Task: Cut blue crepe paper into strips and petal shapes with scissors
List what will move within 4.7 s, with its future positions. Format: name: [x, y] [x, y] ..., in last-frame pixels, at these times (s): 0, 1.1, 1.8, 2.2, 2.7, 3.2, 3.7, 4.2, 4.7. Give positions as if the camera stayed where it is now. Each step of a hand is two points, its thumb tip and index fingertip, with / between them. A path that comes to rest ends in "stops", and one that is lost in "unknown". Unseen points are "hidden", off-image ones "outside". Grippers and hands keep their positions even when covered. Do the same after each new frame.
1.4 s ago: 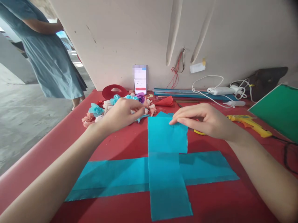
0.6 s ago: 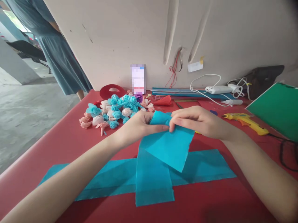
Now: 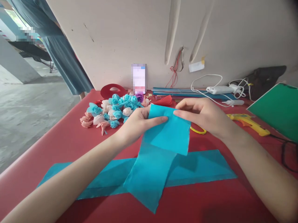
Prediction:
folded blue crepe paper strip: [163, 146] [169, 126] [166, 120] [168, 121] [174, 126] [171, 145] [172, 171] [165, 168] [162, 168]
left hand: [170, 119]/[169, 119] [171, 121]/[170, 123] [167, 114]/[168, 111] [169, 112]/[170, 110] [160, 106]/[161, 106] [157, 109]/[160, 113] [172, 139]/[176, 149] [167, 135]/[168, 146] [166, 133]/[168, 144]
right hand: [173, 111]/[176, 114] [183, 96]/[183, 101] [172, 124]/[175, 122] [168, 125]/[164, 121] [171, 123]/[164, 124] unknown

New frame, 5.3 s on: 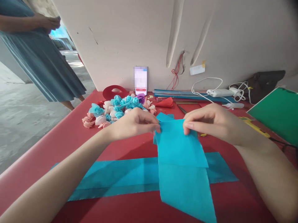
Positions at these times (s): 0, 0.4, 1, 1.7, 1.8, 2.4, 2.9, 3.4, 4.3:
folded blue crepe paper strip: [182, 158] [176, 136] [173, 111] [169, 109] [171, 109] [172, 136] [171, 148] [164, 138] hidden
left hand: [162, 126]/[161, 134] [172, 120]/[173, 127] [169, 113]/[171, 110] [168, 114]/[168, 110] [167, 113]/[169, 109] [162, 119]/[170, 113] [162, 120]/[180, 128] [161, 117]/[169, 118] [158, 113]/[165, 125]
right hand: [182, 126]/[188, 138] [188, 109]/[188, 120] [180, 115]/[178, 119] [178, 116]/[171, 110] [180, 115]/[172, 110] [186, 116]/[178, 119] [179, 126]/[178, 139] [185, 113]/[184, 122] unknown

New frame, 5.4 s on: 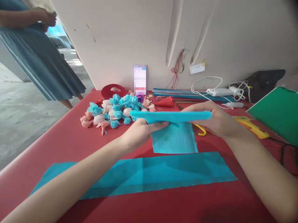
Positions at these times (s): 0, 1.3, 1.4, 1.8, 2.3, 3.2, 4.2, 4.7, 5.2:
folded blue crepe paper strip: [173, 127] [169, 144] [176, 149] [179, 130] [163, 116] [165, 119] [166, 120] [170, 133] [165, 146]
left hand: [169, 122]/[174, 118] [166, 125]/[172, 128] [165, 126]/[169, 133] [160, 113]/[167, 112] [162, 113]/[165, 108] [166, 118]/[170, 113] [167, 120]/[169, 114] [169, 133]/[169, 127] [166, 143]/[167, 142]
right hand: [183, 119]/[176, 121] [177, 121]/[181, 129] [176, 125]/[184, 132] [178, 107]/[186, 118] [181, 102]/[181, 108] [175, 105]/[175, 113] [173, 106]/[177, 118] [171, 108]/[173, 119] [191, 111]/[188, 111]

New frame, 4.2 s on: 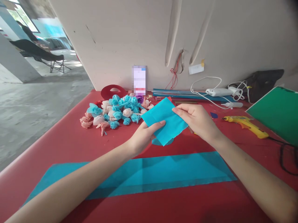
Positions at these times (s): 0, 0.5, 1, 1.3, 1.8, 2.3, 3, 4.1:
folded blue crepe paper strip: [165, 121] [170, 134] [164, 147] [152, 154] [152, 150] [135, 115] [138, 113] [153, 123]
scissors with red and yellow handles: [198, 132] [198, 132] [198, 132] [192, 120] [217, 117] [187, 150] [178, 161] [186, 159]
left hand: [166, 120]/[169, 115] [169, 133]/[168, 127] [166, 144]/[166, 142] [152, 151]/[153, 146] [151, 148]/[152, 143] [138, 114]/[137, 115] [140, 112]/[141, 112] [151, 125]/[152, 115]
right hand: [172, 107]/[176, 119] [171, 108]/[173, 119] [190, 111]/[187, 112] [192, 122]/[192, 118] [201, 120]/[209, 123] [205, 175]/[175, 142] [194, 187]/[167, 168] [185, 167]/[172, 159]

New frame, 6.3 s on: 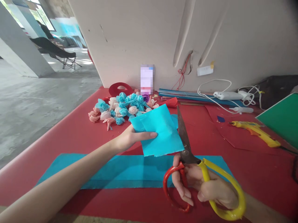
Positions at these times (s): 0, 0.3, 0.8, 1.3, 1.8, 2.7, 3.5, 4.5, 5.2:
folded blue crepe paper strip: [159, 131] [161, 132] [161, 130] [160, 134] [162, 137] [161, 140] [165, 143] [166, 147] [166, 148]
scissors with red and yellow handles: hidden [192, 160] [194, 161] [191, 165] [194, 162] [196, 160] [200, 140] stops
small blue crepe paper offcut: hidden hidden hidden hidden hidden hidden hidden [192, 107] [183, 105]
left hand: [157, 133]/[160, 123] [160, 136]/[164, 127] [159, 134]/[163, 124] [160, 138]/[164, 129] [160, 141]/[167, 131] [160, 143]/[166, 133] [166, 144]/[167, 136] [166, 141]/[169, 141] [167, 142]/[170, 142]

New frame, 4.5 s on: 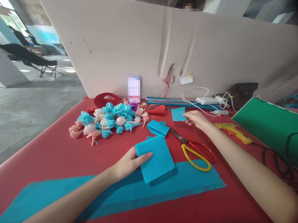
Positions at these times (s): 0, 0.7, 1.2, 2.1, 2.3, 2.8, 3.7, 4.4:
small blue crepe paper offcut: [178, 114] [170, 113] [169, 115] [169, 115] [169, 115] [169, 115] [169, 115] hidden
red paper rose: [158, 110] [158, 110] [157, 110] [148, 109] [149, 111] [149, 121] [131, 96] [126, 101]
left hand: [155, 152]/[159, 151] [156, 153]/[160, 151] [154, 153]/[160, 151] [154, 155]/[160, 156] [154, 155]/[159, 158] [154, 155]/[159, 158] [154, 155]/[162, 158] [154, 155]/[160, 154]
right hand: [179, 114]/[180, 114] [167, 116]/[166, 113] [161, 107]/[161, 103] [156, 109]/[150, 101] [154, 116]/[149, 104] [161, 120]/[150, 110] [126, 99]/[126, 94] [155, 112]/[151, 113]

